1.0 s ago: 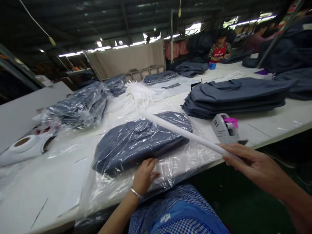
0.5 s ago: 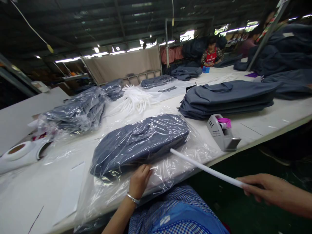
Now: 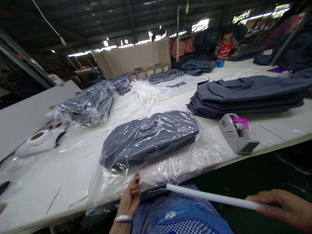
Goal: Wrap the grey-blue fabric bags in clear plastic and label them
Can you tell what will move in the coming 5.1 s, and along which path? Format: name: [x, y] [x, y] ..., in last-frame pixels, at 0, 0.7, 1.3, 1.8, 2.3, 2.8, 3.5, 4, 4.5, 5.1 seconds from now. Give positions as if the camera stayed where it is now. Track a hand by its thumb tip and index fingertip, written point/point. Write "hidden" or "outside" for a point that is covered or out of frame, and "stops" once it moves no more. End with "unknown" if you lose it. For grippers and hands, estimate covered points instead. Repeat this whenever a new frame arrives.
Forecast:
white foam rod: [229, 200] [201, 193] [156, 172] [153, 167] [150, 161] [147, 153] [147, 153] [152, 158] hidden hidden
clear plastic bag: [152, 153] [155, 151] [152, 146] [153, 151] stops
left hand: [135, 178]/[137, 175] [130, 170]/[128, 169] [113, 151]/[111, 146] [116, 164]/[113, 158] [133, 185]/[129, 182] [134, 187]/[131, 187] [135, 173]/[138, 172] [132, 171]/[132, 165] [134, 173]/[134, 166] [141, 180]/[140, 175]
right hand: [256, 203]/[250, 199] [204, 195]/[203, 195] [145, 175]/[144, 172] unknown

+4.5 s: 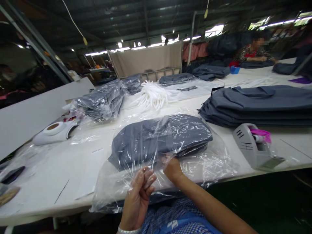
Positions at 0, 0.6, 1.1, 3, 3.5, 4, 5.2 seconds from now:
grey-blue fabric bag: [161, 140] [160, 140] [162, 139] [161, 139] [165, 138] [161, 139] [155, 143]
clear plastic bag: [163, 155] [163, 154] [165, 154] [166, 154] [169, 152] [164, 153] [157, 155]
left hand: [144, 175]/[144, 168] [149, 183]/[148, 178] [148, 183]/[147, 177] [152, 188]/[153, 189] [147, 201]/[146, 213] [149, 153]/[148, 142] [146, 154]/[145, 143]
right hand: [164, 162]/[161, 161] [161, 165]/[155, 161] [162, 168]/[154, 163] [164, 165]/[158, 156] [168, 163]/[158, 157] [174, 174]/[164, 165] [190, 141]/[188, 131]

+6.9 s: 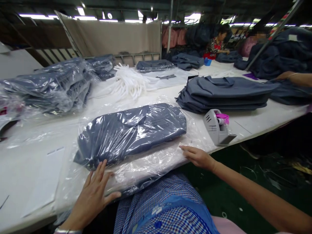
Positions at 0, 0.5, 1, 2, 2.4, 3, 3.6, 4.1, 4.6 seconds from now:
grey-blue fabric bag: [133, 133] [133, 133] [134, 133] [145, 130] [141, 130] [136, 129] [137, 129] [142, 128] [146, 128]
clear plastic bag: [136, 147] [140, 144] [138, 141] [147, 137] [144, 137] [138, 133] [138, 132] [143, 130] [147, 129]
left hand: [118, 191]/[113, 175] [111, 187]/[112, 178] [104, 184]/[107, 182] [86, 195]/[94, 179] [88, 180]/[97, 177] [90, 156]/[91, 165] [96, 147]/[92, 156] [96, 144]/[87, 154] [93, 145]/[93, 145]
right hand: [187, 157]/[182, 155] [187, 148]/[183, 146] [188, 143]/[182, 143] unknown

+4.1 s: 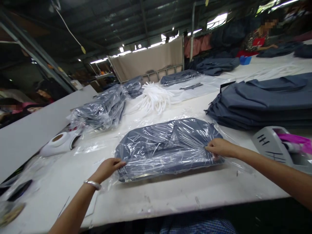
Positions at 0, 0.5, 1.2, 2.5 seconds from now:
grey-blue fabric bag: [168, 147] [172, 146] [167, 147] [152, 153]
clear plastic bag: [169, 150] [173, 149] [169, 149] [153, 154]
left hand: [126, 163]/[119, 171] [124, 163]/[124, 162] [140, 163]/[139, 162] [143, 171]/[150, 165]
right hand: [206, 148]/[215, 156] [206, 148]/[215, 156] [206, 149]/[215, 156] [235, 167]/[232, 147]

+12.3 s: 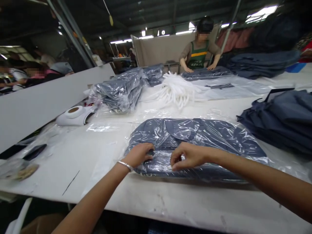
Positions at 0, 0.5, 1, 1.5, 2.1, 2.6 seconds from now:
clear plastic bag: [194, 150] [195, 150] [194, 150] [201, 151] stops
piece of clear tape: [172, 166] [150, 151] hidden hidden hidden hidden
left hand: [151, 157]/[155, 151] [148, 150]/[149, 138] [148, 149]/[149, 138] [148, 147]/[152, 143] [152, 158]/[153, 142] [144, 154]/[147, 150]
right hand: [174, 171]/[173, 170] [152, 154]/[153, 153] [152, 147]/[155, 142] [175, 193]/[176, 199] [195, 208]/[187, 203] [153, 152]/[152, 147]

